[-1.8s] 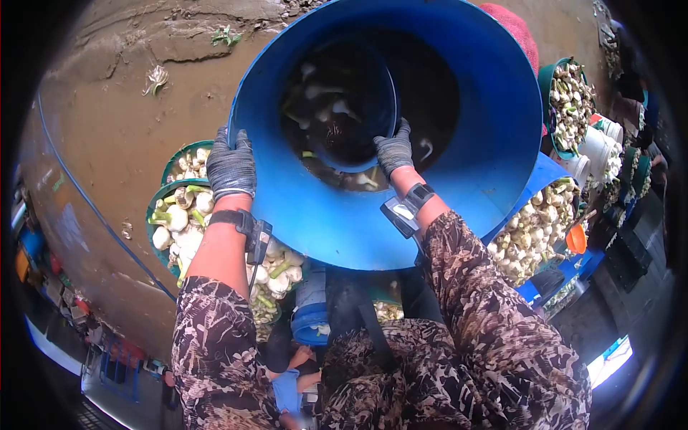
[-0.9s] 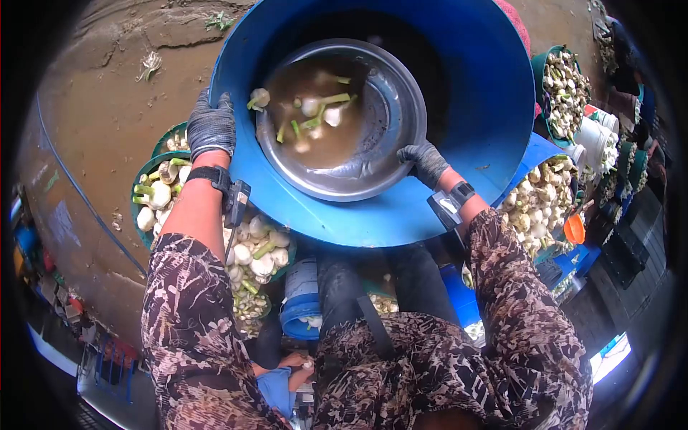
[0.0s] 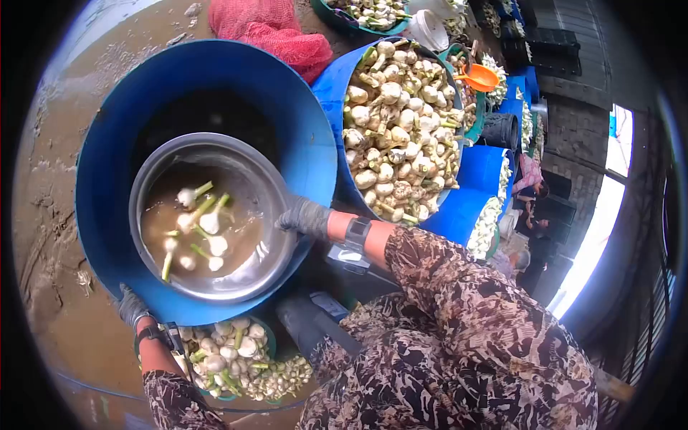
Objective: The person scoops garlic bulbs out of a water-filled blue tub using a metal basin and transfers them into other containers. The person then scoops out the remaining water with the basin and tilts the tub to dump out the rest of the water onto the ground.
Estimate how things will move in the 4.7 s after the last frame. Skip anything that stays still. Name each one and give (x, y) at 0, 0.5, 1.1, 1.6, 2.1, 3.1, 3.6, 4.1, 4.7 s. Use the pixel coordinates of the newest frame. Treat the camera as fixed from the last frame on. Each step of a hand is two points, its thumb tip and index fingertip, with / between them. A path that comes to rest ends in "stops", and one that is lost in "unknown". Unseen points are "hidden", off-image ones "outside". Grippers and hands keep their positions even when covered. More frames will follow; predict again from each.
metal basin: (212, 217) (308, 196) (226, 339) (195, 366) (206, 375) (211, 307) (278, 210) (408, 180) (408, 180)
batch of garlic bulbs with green stems: (199, 228) (274, 234) (234, 388) (242, 429) outside hidden hidden hidden hidden
left hand: (121, 273)/(125, 290) (204, 322)/(181, 324) (257, 363)/(246, 350) (254, 341)/(245, 331) (267, 352)/(254, 345) (253, 333)/(241, 320) (230, 305)/(235, 283) (164, 264)/(173, 265) (158, 244)/(168, 236)
right hand: (276, 219)/(269, 200) (394, 233)/(386, 220) (302, 347)/(277, 328) outside outside (309, 324)/(288, 268) (363, 228)/(361, 227) (314, 286)/(299, 272) (222, 177)/(230, 171)

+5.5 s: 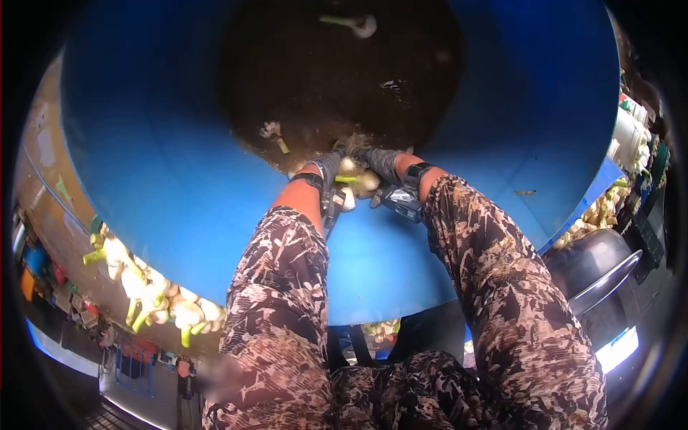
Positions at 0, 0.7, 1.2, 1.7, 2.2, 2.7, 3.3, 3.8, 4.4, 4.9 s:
handful of garlic bulbs: (353, 181) (242, 369) hidden hidden hidden hidden hidden hidden hidden hidden
handful of garlic bulbs: hidden hidden (343, 139) (343, 139) (346, 141) (310, 140) outside (215, 368) hidden hidden
small handful of garlic bulbs: hidden hidden hidden hidden hidden hidden hidden (258, 303) (322, 230) (351, 197)
left hand: (354, 163)/(341, 163) (244, 363)/(245, 348) (241, 332)/(214, 312) (324, 153)/(333, 151) (340, 128)/(337, 128) (270, 125)/(271, 120) (213, 422)/(208, 404) (196, 349)/(199, 340) (217, 230)/(203, 218) (223, 238)/(209, 234)
right hand: (359, 136)/(358, 152) (254, 368)/(248, 343) (339, 166)/(344, 163) (402, 141)/(386, 147) (404, 132)/(390, 135) (306, 102)/(293, 109) (208, 416)/(206, 404) (257, 362)/(257, 356) (399, 147)/(401, 134) (365, 197)/(370, 191)

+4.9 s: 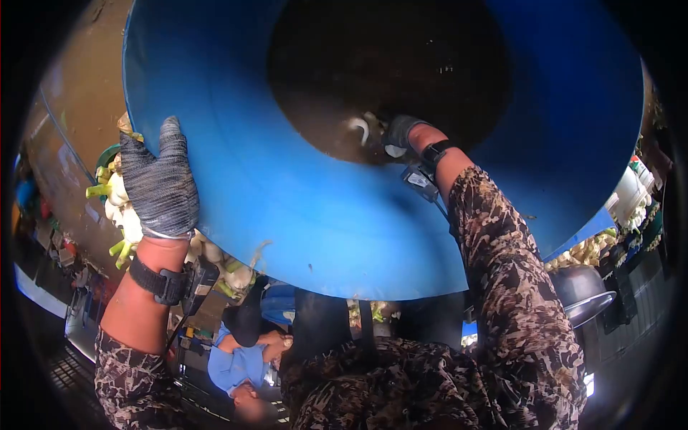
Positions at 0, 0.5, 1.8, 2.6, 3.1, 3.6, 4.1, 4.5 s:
large blue plastic tub: (382, 97) (382, 97) (382, 97) (382, 97) (382, 97) (414, 69) (423, 56) (421, 55)
small handful of garlic bulbs: (376, 131) (290, 147) hidden hidden hidden hidden hidden hidden
left hand: (173, 118)/(155, 106) (138, 133)/(128, 118) (130, 127)/(116, 114) (156, 81)/(137, 70) (150, 72)/(135, 65) (367, 308)/(390, 255) (371, 259)/(390, 233) (379, 261)/(381, 238)
right hand: (380, 138)/(386, 134) (299, 143)/(306, 124) (399, 22)/(400, 18) (36, 248)/(29, 197) (490, 283)/(512, 274) (403, 223)/(389, 207) (463, 257)/(427, 237) (450, 244)/(422, 272)

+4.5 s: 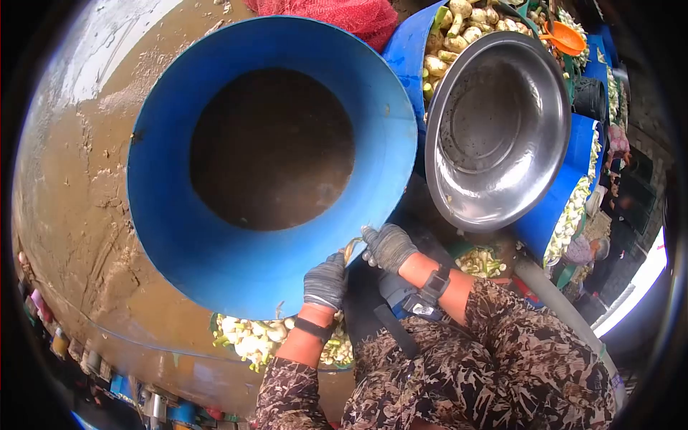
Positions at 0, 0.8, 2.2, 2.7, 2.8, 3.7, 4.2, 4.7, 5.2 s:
metal basin: (498, 131) (498, 131) (291, 215) (285, 131) (281, 131) (250, 182) (390, 261) (461, 257) (489, 229)
left hand: (346, 264)/(340, 253) (319, 274)/(294, 266) (239, 290)/(224, 289) (272, 214)/(267, 223) (266, 205)/(265, 216) (203, 242)/(207, 225) (313, 328)/(306, 309) (448, 238)/(448, 229) (446, 193)/(444, 190)
right hand: (364, 225)/(368, 250) (381, 243)/(390, 245) (368, 230)/(367, 219) (317, 146)/(313, 111) (313, 148)/(309, 115) (309, 181)/(306, 168) (467, 294)/(461, 281) (475, 291)/(469, 290) (532, 256)/(522, 258)

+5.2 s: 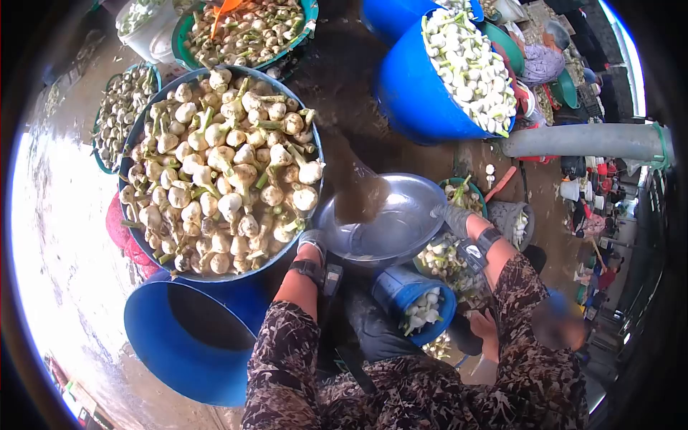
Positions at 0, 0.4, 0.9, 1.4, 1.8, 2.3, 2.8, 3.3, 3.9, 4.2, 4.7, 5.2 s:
metal basin: (382, 218) (370, 274) (248, 376) (178, 338) (192, 337) (241, 320) (242, 321) (217, 341) (234, 383) (321, 341) (394, 228) (418, 198)
left hand: (317, 236)/(318, 232) (324, 300)/(326, 294) (260, 415)/(250, 408) (232, 360)/(239, 359) (252, 348)/(257, 345) (253, 347)/(260, 339) (266, 338)/(268, 337) (229, 372)/(235, 368) (246, 422)/(241, 416) (295, 387)/(285, 380) (339, 248)/(333, 246) (371, 236)/(377, 243)
right hand: (433, 207)/(428, 218) (423, 261)/(423, 260) (291, 384)/(302, 372) (168, 322)/(153, 318) (179, 325)/(165, 324) (233, 304)/(234, 299) (233, 311)/(236, 305) (216, 320)/(216, 312) (263, 372)/(251, 355) (383, 335)/(377, 320) (446, 219)/(442, 222) (454, 154)/(459, 166)

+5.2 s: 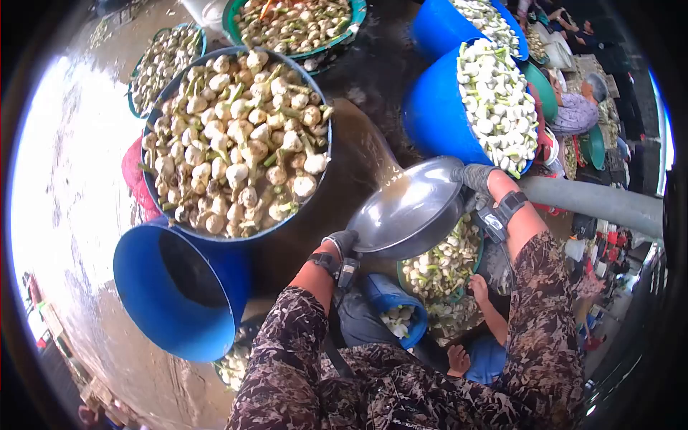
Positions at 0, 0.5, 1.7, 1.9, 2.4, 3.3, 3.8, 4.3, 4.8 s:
metal basin: (409, 207) (405, 254) (108, 219) stops
large blue plastic tub: (181, 288) (181, 288) (195, 287) (200, 290) (256, 217) (261, 241) (264, 214) (285, 258) (261, 316)
left hand: (359, 232)/(362, 240) (349, 259)/(347, 259) (250, 321)/(238, 310) (249, 310)/(245, 301) (173, 180)/(180, 187) (153, 238)/(159, 248) (149, 226)/(158, 232) (148, 271)/(157, 285) (147, 357)/(150, 360)
right hand: (450, 173)/(454, 186) (465, 259)/(465, 255) (223, 257)/(230, 274) (236, 256)/(237, 249) (202, 177)/(207, 173) (193, 218)/(207, 212) (189, 216)/(202, 204) (197, 221)/(209, 205) (197, 241)/(201, 227)

